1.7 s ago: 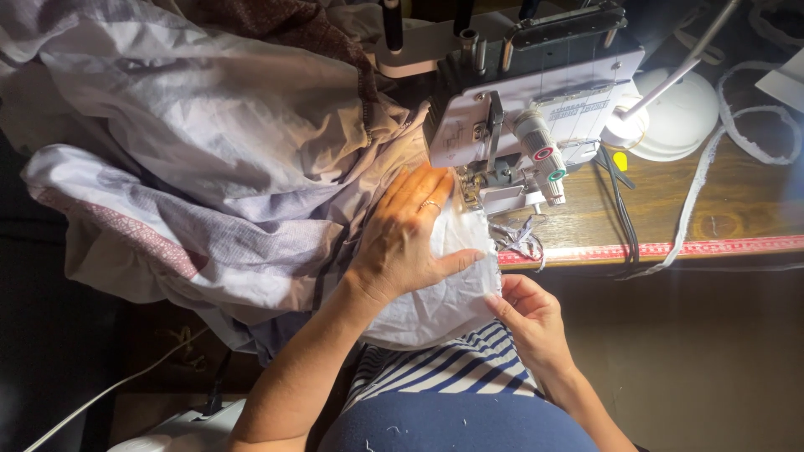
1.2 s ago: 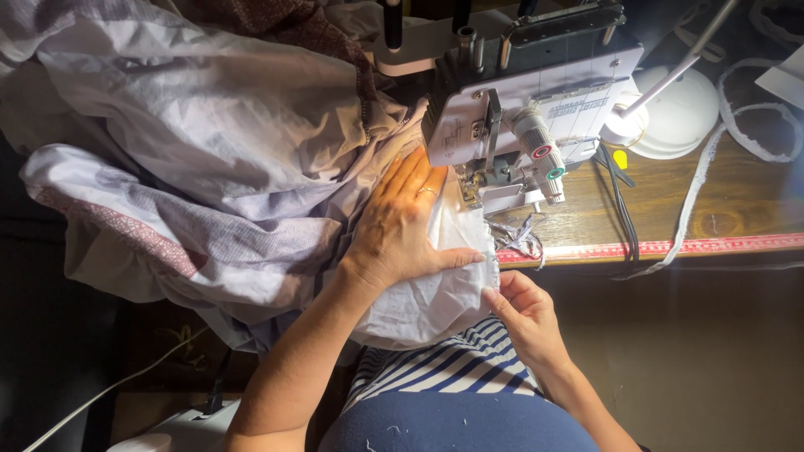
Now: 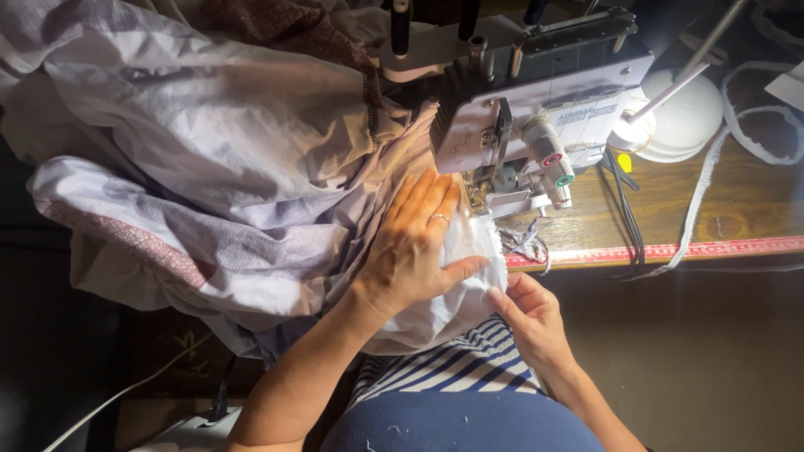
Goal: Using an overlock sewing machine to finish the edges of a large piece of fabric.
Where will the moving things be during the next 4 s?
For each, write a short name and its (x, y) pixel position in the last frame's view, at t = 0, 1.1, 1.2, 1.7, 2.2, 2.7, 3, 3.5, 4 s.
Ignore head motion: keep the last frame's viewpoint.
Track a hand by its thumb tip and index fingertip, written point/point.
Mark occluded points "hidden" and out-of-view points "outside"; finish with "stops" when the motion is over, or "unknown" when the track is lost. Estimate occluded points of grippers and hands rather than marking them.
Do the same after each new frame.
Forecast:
left hand: (489, 264)/(455, 182) (481, 248)/(455, 194) (490, 264)/(459, 195) (477, 262)/(451, 171) (473, 262)/(447, 162) (471, 261)/(448, 162) (471, 258)/(443, 160) (467, 249)/(435, 156) (497, 277)/(451, 188)
right hand: (494, 292)/(489, 291) (484, 297)/(480, 299) (473, 296)/(472, 296) (475, 296)/(477, 289) (477, 296)/(477, 290) (481, 289)/(476, 287) (475, 293)/(474, 289) (487, 287)/(484, 292) (478, 285)/(481, 289)

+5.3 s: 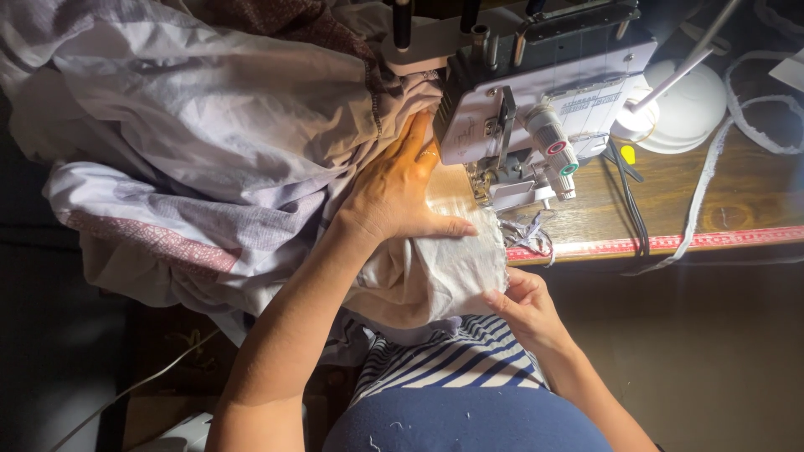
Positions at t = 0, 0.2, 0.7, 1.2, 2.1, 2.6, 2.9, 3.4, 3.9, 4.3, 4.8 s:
left hand: (472, 237)/(435, 160) (472, 232)/(434, 157) (467, 214)/(433, 121) (463, 199)/(435, 93) (461, 173)/(423, 81) (478, 260)/(455, 173) (473, 259)/(454, 173) (471, 257)/(454, 170) (464, 250)/(448, 168) (468, 255)/(453, 165) (460, 240)/(437, 159)
right hand: (477, 287)/(477, 286) (481, 291)/(478, 280) (481, 291)/(481, 287) (489, 284)/(480, 277) (487, 273)/(484, 269) (501, 316)/(493, 312) (502, 336)/(504, 335) (485, 326)/(490, 335) (485, 326)/(483, 335) (482, 321)/(480, 333) (487, 318)/(481, 327)

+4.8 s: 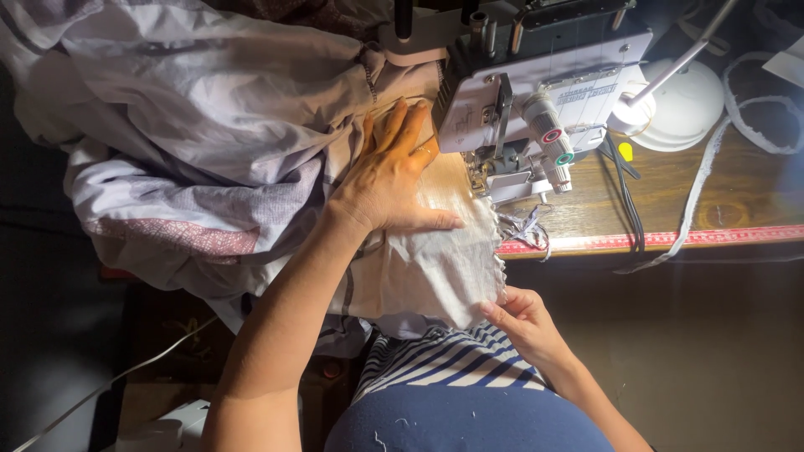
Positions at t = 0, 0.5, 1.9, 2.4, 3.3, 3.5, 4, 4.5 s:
large pale patterned fabric: (258, 176) (261, 176) (262, 169) (260, 168) (262, 167) (264, 166) (262, 162) (261, 155)
left hand: (460, 225)/(440, 146) (482, 240)/(454, 156) (482, 237)/(456, 149) (484, 228)/(450, 148) (478, 214)/(442, 145) (474, 211)/(441, 143) (462, 202)/(437, 109) (457, 184)/(457, 72)
right hand: (485, 306)/(479, 314) (479, 306)/(469, 304) (513, 265)/(501, 276) (503, 266)/(499, 265) (494, 256)/(496, 251) (488, 256)/(488, 254) (492, 256)/(496, 255) (487, 256)/(494, 249)

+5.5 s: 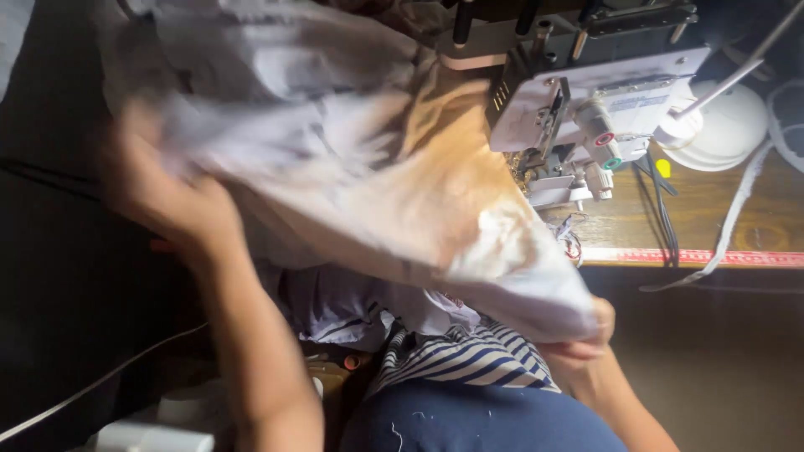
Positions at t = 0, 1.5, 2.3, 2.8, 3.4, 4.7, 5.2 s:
large pale patterned fabric: (339, 169) (306, 174) (305, 176) (304, 175) (303, 176) (306, 171) (304, 167)
left hand: (171, 159)/(147, 101) (513, 238)/(505, 181) (516, 241)/(501, 167) (518, 236)/(494, 174) (518, 244)/(496, 168) (525, 252)/(499, 177) (517, 244)/(494, 161)
right hand: (524, 316)/(512, 293) (494, 362)/(515, 380) (492, 351)/(506, 374) (497, 344)/(514, 365) (505, 339)/(530, 358) (518, 323)/(505, 329) (514, 321)/(507, 322)

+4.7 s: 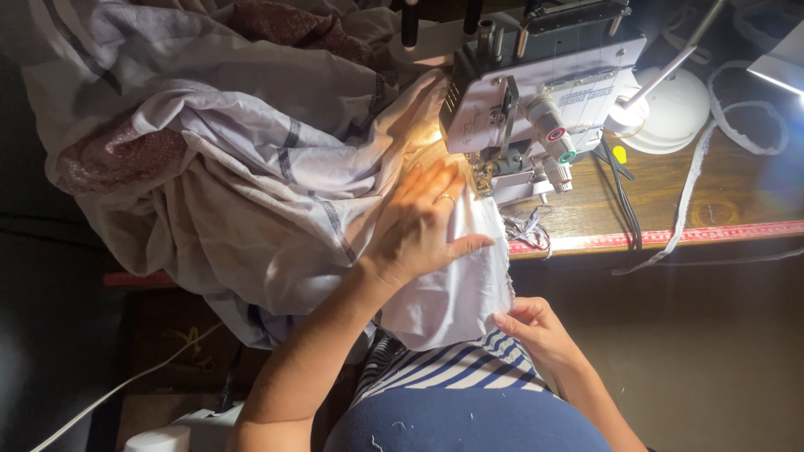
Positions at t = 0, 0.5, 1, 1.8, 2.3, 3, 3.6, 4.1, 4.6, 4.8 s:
large pale patterned fabric: (264, 185) (262, 181) (263, 181) (259, 176) (263, 178) (263, 175) (262, 174) (262, 172) stops
left hand: (493, 247)/(461, 175) (485, 240)/(456, 159) (484, 234)/(462, 139) (479, 218)/(444, 141) (494, 240)/(456, 158) (490, 228)/(459, 147) (481, 224)/(454, 148) (476, 210)/(439, 148) (471, 198)/(433, 135) (478, 191)/(444, 105)
right hand: (495, 317)/(484, 325) (491, 316)/(485, 318) (485, 307)/(480, 308) (481, 304)/(475, 301) (501, 288)/(497, 296) (513, 261)/(503, 272) (489, 276)/(485, 266) (483, 280)/(480, 273) (482, 271)/(479, 275) (477, 270)/(477, 275)

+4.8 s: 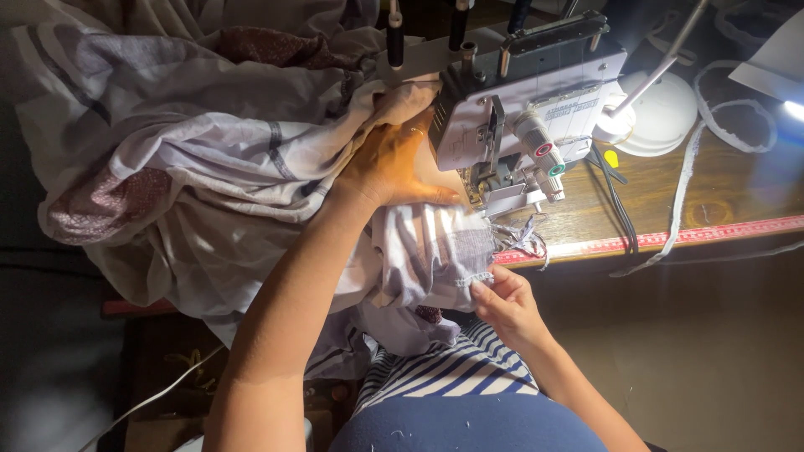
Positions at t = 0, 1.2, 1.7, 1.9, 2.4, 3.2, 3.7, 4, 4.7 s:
left hand: (468, 205)/(431, 120) (482, 263)/(447, 169) (491, 253)/(451, 165) (484, 244)/(441, 171) (475, 234)/(428, 163) (461, 215)/(427, 132) (237, 248)/(228, 245) outside (404, 206)/(402, 172)
right hand: (472, 283)/(472, 288) (476, 273)/(472, 273) (510, 250)/(505, 255) (481, 256)/(479, 255) (483, 263)/(479, 258) (453, 273)/(452, 269) (482, 276)/(474, 278) (503, 268)/(492, 266) (475, 329)/(482, 349)

